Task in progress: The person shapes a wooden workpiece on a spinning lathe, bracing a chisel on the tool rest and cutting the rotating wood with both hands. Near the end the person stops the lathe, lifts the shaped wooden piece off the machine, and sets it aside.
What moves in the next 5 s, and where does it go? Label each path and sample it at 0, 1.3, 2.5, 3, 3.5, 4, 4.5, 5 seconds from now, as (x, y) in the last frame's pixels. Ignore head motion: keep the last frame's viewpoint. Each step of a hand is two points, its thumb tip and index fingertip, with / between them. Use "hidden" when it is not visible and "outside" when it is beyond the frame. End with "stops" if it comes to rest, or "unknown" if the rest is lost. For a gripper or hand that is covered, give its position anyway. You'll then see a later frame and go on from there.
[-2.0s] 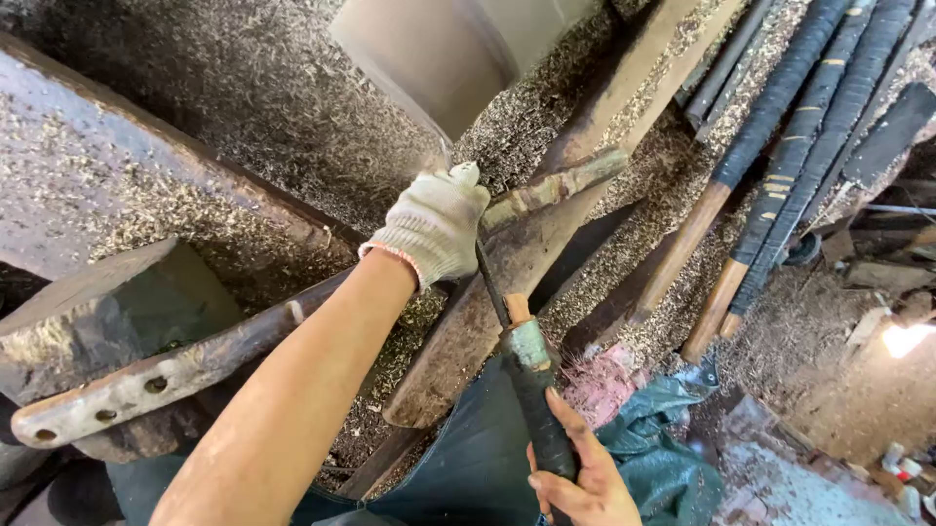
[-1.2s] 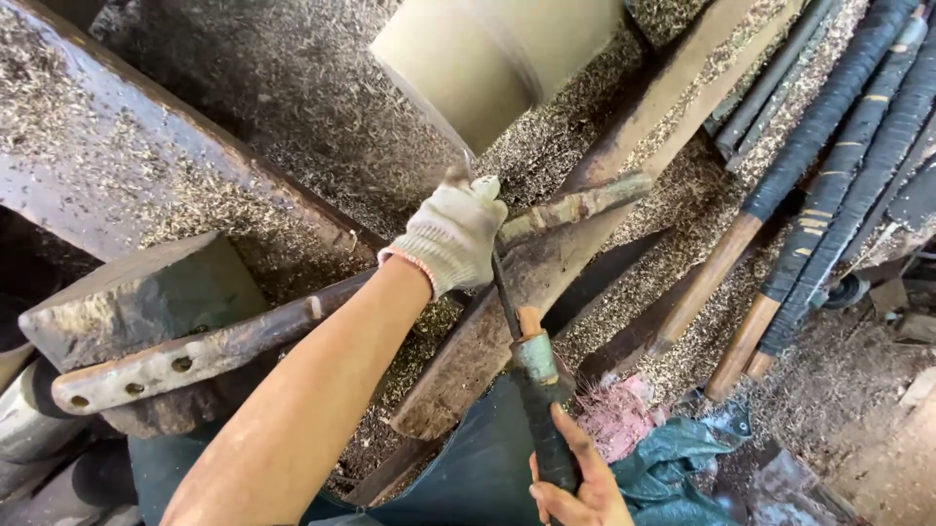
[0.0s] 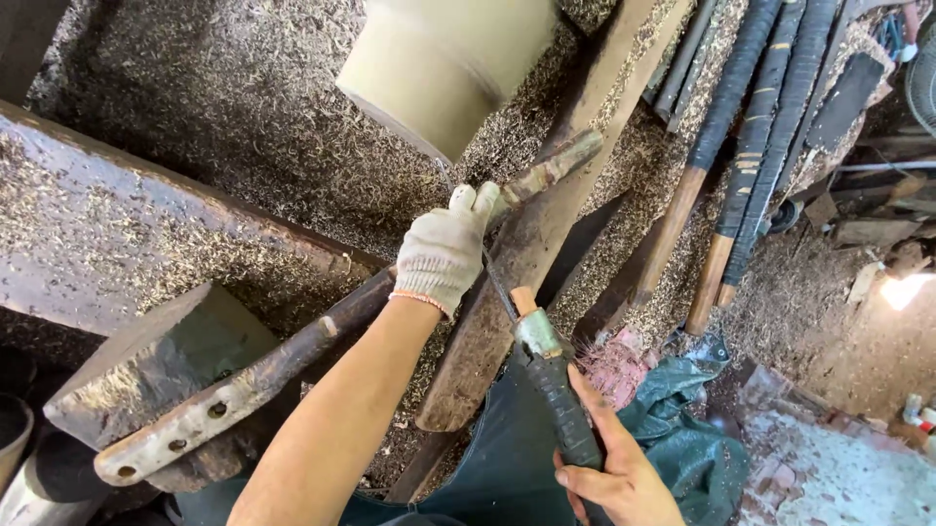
long chisel with black wrapped handle: (543, 348) (540, 342) (538, 339) (542, 335) (541, 333) (543, 330) stops
left hand: (463, 229)/(491, 185) (460, 227)/(483, 180) (463, 226)/(478, 198) (463, 216)/(475, 192) (475, 200)/(462, 200) (474, 208)/(469, 194) (459, 236)/(460, 215) (460, 241)/(458, 220)
right hand: (557, 477)/(572, 367) (564, 467)/(567, 360) (562, 452)/(564, 359) (568, 455)/(568, 350) (568, 449)/(567, 352) (568, 441)/(570, 355) (577, 442)/(570, 344) (575, 438)/(568, 344)

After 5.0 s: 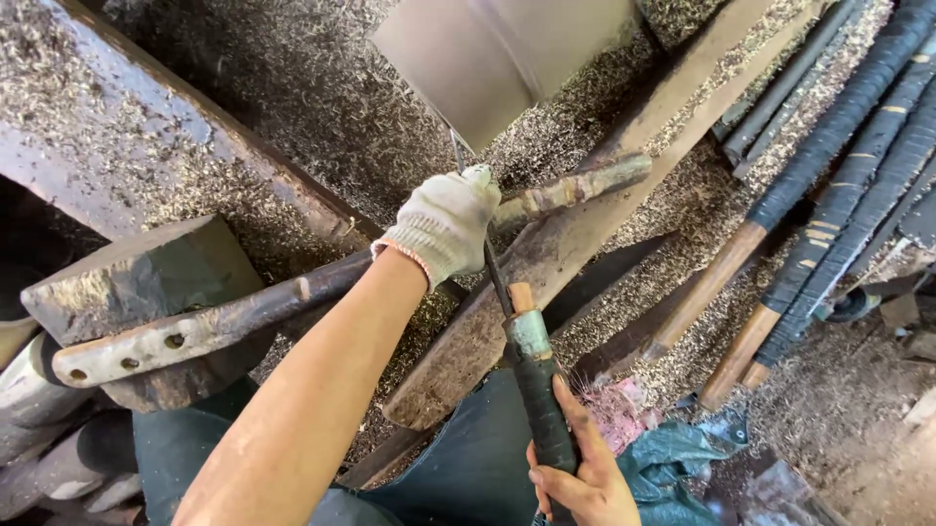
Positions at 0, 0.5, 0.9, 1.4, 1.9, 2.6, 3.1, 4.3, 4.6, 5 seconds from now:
long chisel with black wrapped handle: (531, 348) (530, 346) (531, 343) (534, 338) (532, 338) (534, 331) (535, 329) (531, 334) (527, 333) (521, 336)
left hand: (468, 238)/(473, 216) (470, 252)/(463, 210) (472, 251)/(472, 217) (465, 245)/(464, 221) (467, 249)/(459, 217) (471, 250)/(465, 227) (467, 255)/(460, 216) (480, 190)/(481, 180) (477, 181)/(465, 185) (477, 172)/(464, 183)
right hand: (534, 480)/(557, 377) (535, 473)/(554, 375) (537, 471)/(556, 373) (542, 468)/(563, 369) (544, 464)/(559, 368) (547, 458)/(565, 360) (550, 453)/(564, 358) (539, 475)/(565, 372) (539, 475)/(566, 368) (533, 472)/(557, 370)

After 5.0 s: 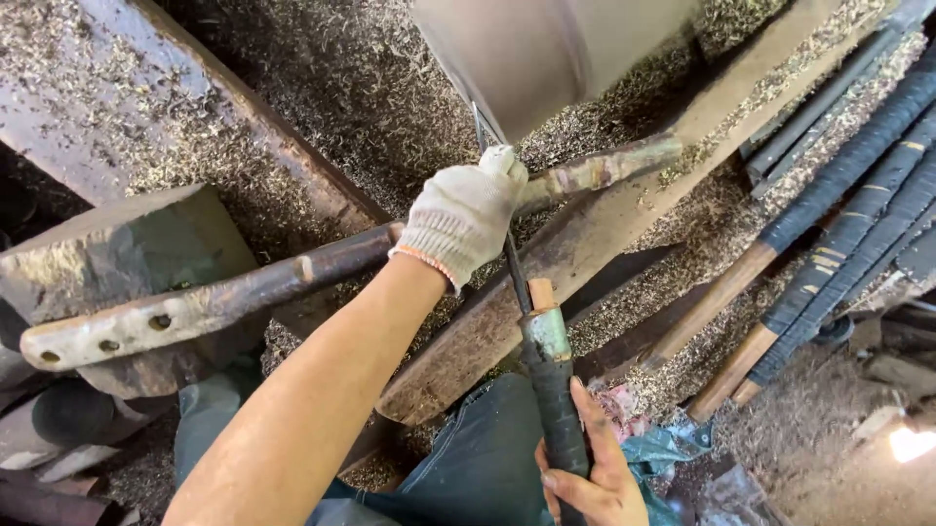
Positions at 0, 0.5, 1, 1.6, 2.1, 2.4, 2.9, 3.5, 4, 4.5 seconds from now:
long chisel with black wrapped handle: (547, 345) (552, 342) (550, 340) (552, 333) (552, 336) (554, 331) stops
left hand: (519, 171)/(500, 179) (511, 186)/(499, 175) (520, 171)/(500, 187) (518, 168)/(496, 190) (517, 181)/(505, 181) (512, 184)/(502, 177) (504, 187)/(503, 179) (514, 173)/(496, 179) (511, 172)/(500, 173) (503, 190)/(500, 178)
right hand: (547, 483)/(575, 380) (554, 482)/(581, 376) (553, 477)/(581, 374) (554, 471)/(584, 374) (554, 466)/(583, 369) (558, 468)/(583, 366) (556, 465)/(584, 370) (557, 462)/(582, 361) (559, 455)/(585, 360) (562, 454)/(584, 353)

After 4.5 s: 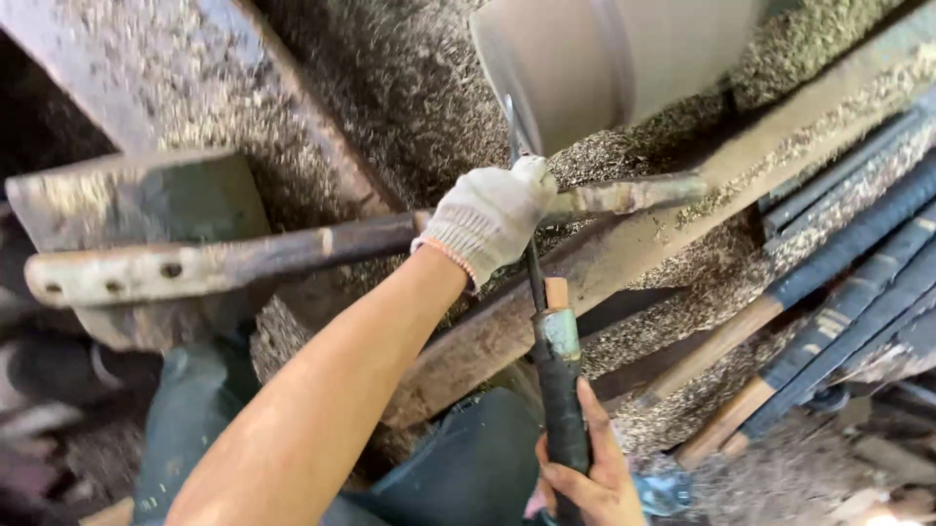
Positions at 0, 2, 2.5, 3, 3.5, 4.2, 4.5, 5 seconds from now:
long chisel with black wrapped handle: (557, 345) hidden (443, 488) (408, 489) (343, 449) (350, 338) (354, 334) (353, 320)
wooden tool rest bar with holes: (366, 238) (397, 234) (375, 254) (292, 150) (363, 177) (381, 178) (386, 184) (382, 177)
dark wooden support block: (143, 241) (143, 241) (160, 212) outside outside stops
left hand: (529, 204)/(527, 193) (344, 271)/(347, 212) (269, 292)/(316, 256) (177, 134)/(252, 107) (332, 195)/(360, 162) (453, 205)/(499, 210) (463, 221)/(483, 220) (458, 213)/(477, 217)

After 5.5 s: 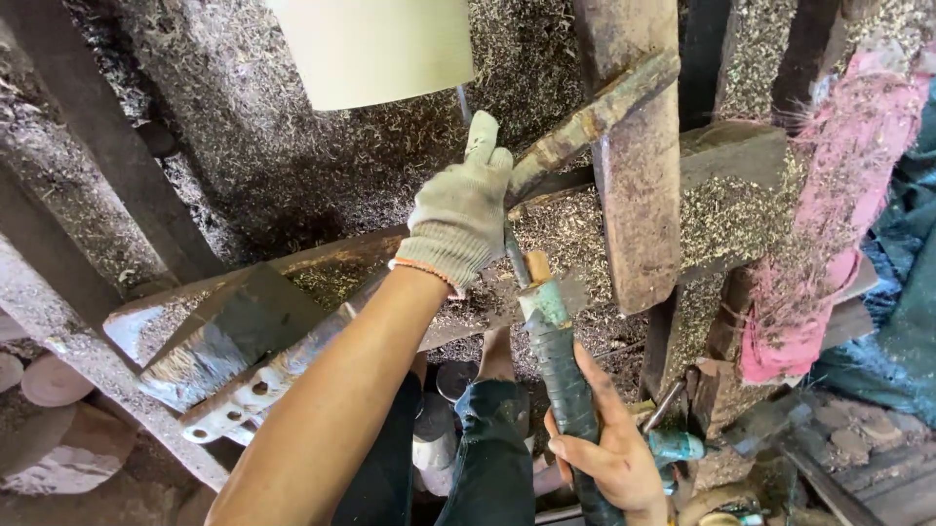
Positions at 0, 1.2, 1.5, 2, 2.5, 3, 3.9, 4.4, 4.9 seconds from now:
long chisel with black wrapped handle: (550, 324) (546, 322) (540, 325) (533, 328) (540, 325) (553, 317) (564, 306) (568, 301) (559, 309)
wooden tool rest bar with holes: (436, 241) (440, 236) (439, 235) (440, 232) (439, 235) (426, 244) (419, 248) stops
left hand: (492, 191)/(497, 172) (488, 203)/(495, 173) (489, 195)/(497, 174) (495, 185)/(502, 169) (483, 193)/(491, 174) (482, 207)/(489, 173) (477, 219)/(478, 184) stops
right hand: (557, 446)/(577, 347) (556, 449)/(574, 353) (544, 452)/(566, 357) (528, 456)/(557, 365) (548, 449)/(568, 359) (574, 439)/(582, 344) (601, 420)/(591, 324) (609, 411)/(592, 313) (597, 420)/(588, 326)

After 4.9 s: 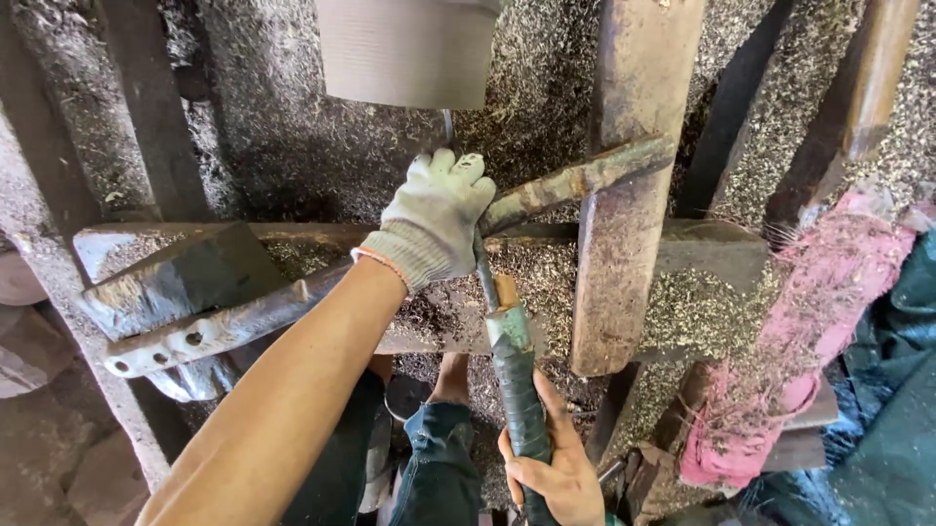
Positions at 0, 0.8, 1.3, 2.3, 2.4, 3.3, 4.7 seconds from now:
long chisel with black wrapped handle: (512, 345) (492, 350) (465, 355) (483, 343) (484, 343) (487, 341) (450, 349)
left hand: (458, 238)/(469, 210) (447, 239)/(473, 205) (437, 236)/(455, 208) (434, 234)/(448, 205) (431, 232)/(444, 208) (431, 240)/(444, 208) (428, 239)/(455, 204)
right hand: (517, 465)/(537, 372) (466, 483)/(518, 387) (440, 476)/(488, 392) (478, 473)/(510, 381) (483, 471)/(511, 379) (495, 461)/(513, 372) (412, 473)/(464, 397)

